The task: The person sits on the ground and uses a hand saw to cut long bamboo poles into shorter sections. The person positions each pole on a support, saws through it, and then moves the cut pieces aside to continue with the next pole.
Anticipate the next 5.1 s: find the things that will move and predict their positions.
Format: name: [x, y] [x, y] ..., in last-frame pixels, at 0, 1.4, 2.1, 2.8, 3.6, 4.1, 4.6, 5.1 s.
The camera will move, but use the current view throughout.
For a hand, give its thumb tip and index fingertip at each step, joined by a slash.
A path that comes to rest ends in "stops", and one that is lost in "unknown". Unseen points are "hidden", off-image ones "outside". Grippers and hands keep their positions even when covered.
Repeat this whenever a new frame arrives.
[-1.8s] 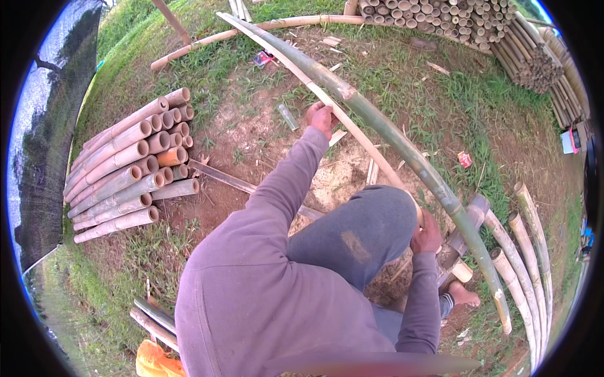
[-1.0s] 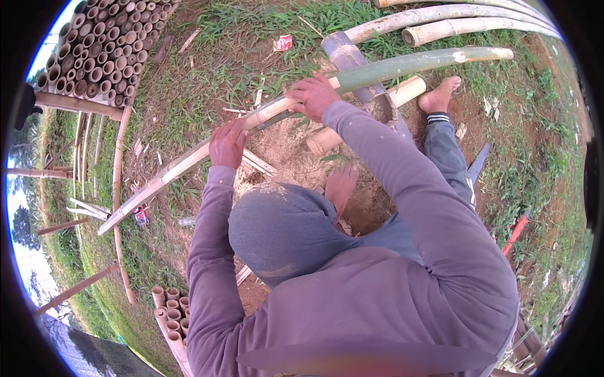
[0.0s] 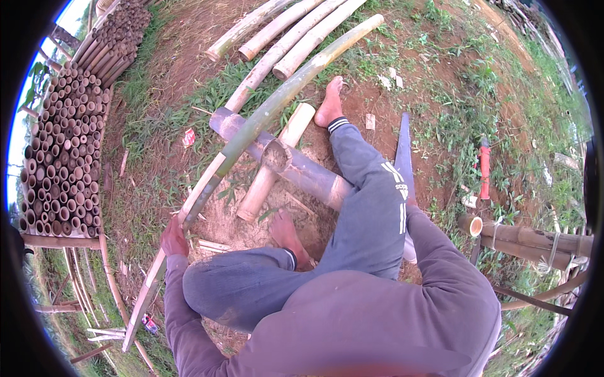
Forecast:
long green bamboo pole: [226, 160] [222, 175] [233, 161] [212, 189] [202, 197] [211, 204] [172, 265] [172, 265]
thin split bamboo strip: [179, 219] [170, 235] [181, 220] [166, 248] [179, 316] stops
hand saw with orange handle: [406, 179] [245, 183] [266, 192] [255, 192] [262, 170] [271, 163] [262, 155] [267, 163]
left hand: [179, 226]/[175, 215] [186, 222]/[180, 210] [184, 224]/[179, 212] [184, 223]/[178, 212] [190, 233]/[173, 217] [200, 239]/[186, 225] outside unknown
right hand: [317, 94]/[338, 77] [282, 205]/[288, 200] [282, 208]/[286, 202] [291, 209]/[293, 205] [294, 188]/[293, 181] [308, 186]/[308, 181] [309, 176]/[310, 174] [307, 176]/[308, 172]

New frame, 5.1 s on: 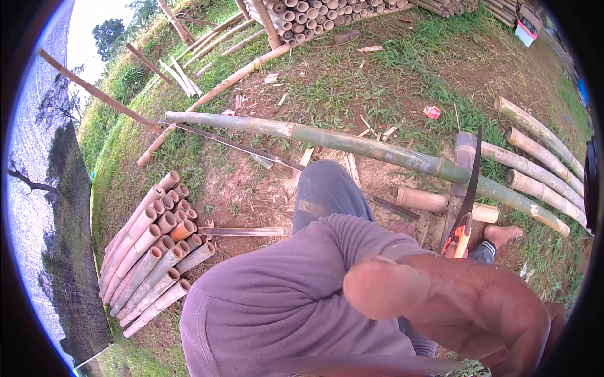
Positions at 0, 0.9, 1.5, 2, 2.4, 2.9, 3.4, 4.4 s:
long green bamboo pole: [357, 145] [357, 145] [357, 145] [371, 156] [377, 167] [377, 168] [371, 168] [370, 167]
hand saw with orange handle: [466, 207] [464, 208] [469, 198] [464, 220] [453, 223] [449, 224] [443, 240] [455, 207]
left hand: [330, 254]/outside [352, 253]/[498, 373] [467, 263]/[511, 243] [393, 178]/[400, 158] [392, 189]/[399, 169] [401, 191]/[406, 172] [400, 189]/[405, 174] [401, 186]/[407, 175]
right hand: [454, 243]/[457, 242] [453, 243]/[455, 242] [450, 245]/[453, 243] [448, 253]/[451, 253] [438, 258]/[441, 259] [438, 260]/[451, 253] [433, 274]/[449, 267] [453, 242]/[460, 235]

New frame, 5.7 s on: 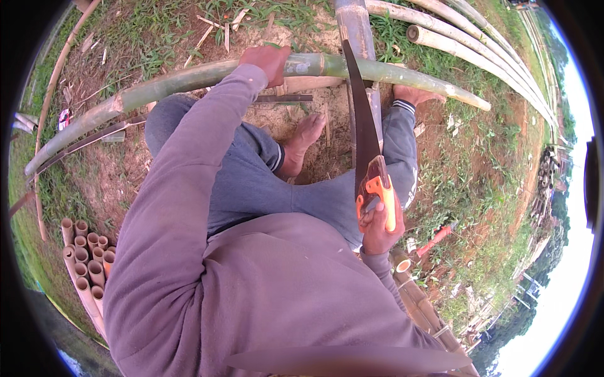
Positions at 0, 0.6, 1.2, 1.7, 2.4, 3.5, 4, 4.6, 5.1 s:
hand saw with orange handle: [368, 151] [364, 122] [363, 91] [361, 64] [361, 88] [361, 101] [362, 87] [365, 135] [363, 118]
right hand: [378, 188]/[386, 171] [376, 163]/[384, 150] [379, 128]/[383, 126] [374, 102]/[374, 104] [366, 130]/[367, 132] [369, 141]/[373, 139] [371, 129]/[372, 130] [373, 178]/[375, 177] [373, 156]/[375, 155]

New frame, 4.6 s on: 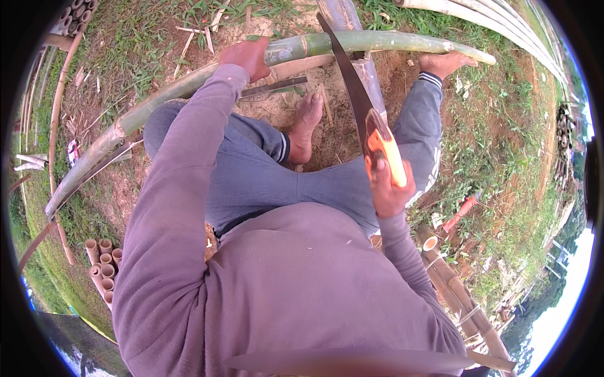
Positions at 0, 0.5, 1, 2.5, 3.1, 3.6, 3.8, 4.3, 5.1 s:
hand saw with orange handle: [363, 108] [358, 91] [354, 77] [366, 110] [369, 112] [370, 125] [349, 51] [350, 59] [363, 102]
right hand: [378, 153]/[381, 152] [374, 130]/[377, 129] [371, 121]/[375, 120] [389, 148]/[393, 130] [391, 164]/[397, 144] [388, 170]/[393, 153] [364, 82]/[371, 70] [367, 90]/[371, 80] [385, 149]/[386, 131]

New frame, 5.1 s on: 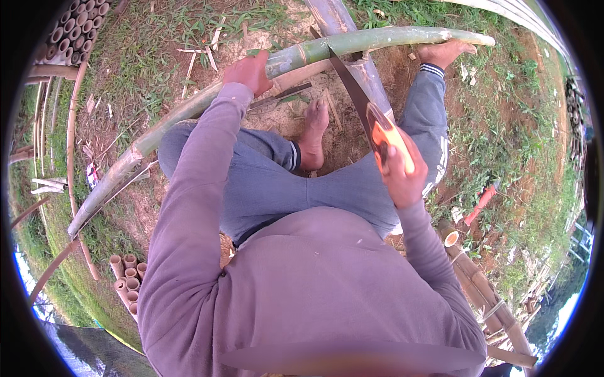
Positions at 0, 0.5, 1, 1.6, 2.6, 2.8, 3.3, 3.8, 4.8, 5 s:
long green bamboo pole: [210, 96] [206, 97] [201, 99] [207, 95] [206, 86] [207, 85] [190, 100] [155, 126] [143, 185] [147, 231]
hand saw with orange handle: [363, 104] [353, 88] [333, 54] [361, 114] [347, 88] [344, 80] [331, 83] stops
left hand: [268, 81]/[262, 60] [269, 80]/[263, 57] [284, 79]/[277, 43] [303, 71]/[293, 50] [294, 61]/[291, 50] [293, 62]/[291, 52] [291, 63]/[288, 45] [197, 80]/[132, 76] [133, 208]/[141, 192] [136, 257]/[141, 245]
right hand: [391, 148]/[391, 130] [376, 124]/[376, 111] [352, 83]/[359, 72] [378, 161]/[388, 140] [360, 130]/[374, 111] [360, 119]/[371, 102] [343, 117]/[354, 100] [332, 19]/[327, 24] outside outside

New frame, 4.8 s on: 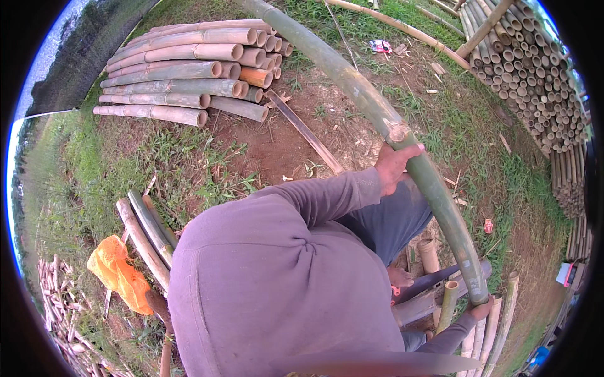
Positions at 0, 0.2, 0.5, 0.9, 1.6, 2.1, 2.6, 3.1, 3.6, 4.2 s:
long green bamboo pole: [389, 123] [352, 110] [285, 90] [259, 71] [187, 50] hidden hidden hidden hidden hidden
thin split bamboo strip: [351, 55] [351, 55] [351, 55] [351, 55] [351, 55] [351, 55] [351, 55] [351, 55] [408, 167] [388, 154]
short yellow-green bamboo section: [447, 307] [447, 307] [447, 307] [447, 307] [447, 307] [447, 307] [444, 344] [441, 269] [424, 236] [424, 236]
left hand: [421, 145]/[413, 144] [367, 109]/[360, 110] [252, 67]/[257, 74] [308, 75]/[294, 75] [245, 44]/[228, 39] [453, 180]/[463, 169] [439, 286]/[456, 279] [434, 160]/[450, 161] [413, 198]/[424, 189] [388, 189]/[390, 187]
right hand: [494, 298]/[489, 290] [498, 251]/[491, 246] [458, 154]/[446, 156] [425, 121]/[424, 125] [420, 324]/[421, 329] [397, 308]/[398, 311] [394, 316]/[395, 319] [395, 315]/[395, 316] [389, 314]/[392, 315] [389, 312]/[390, 313]

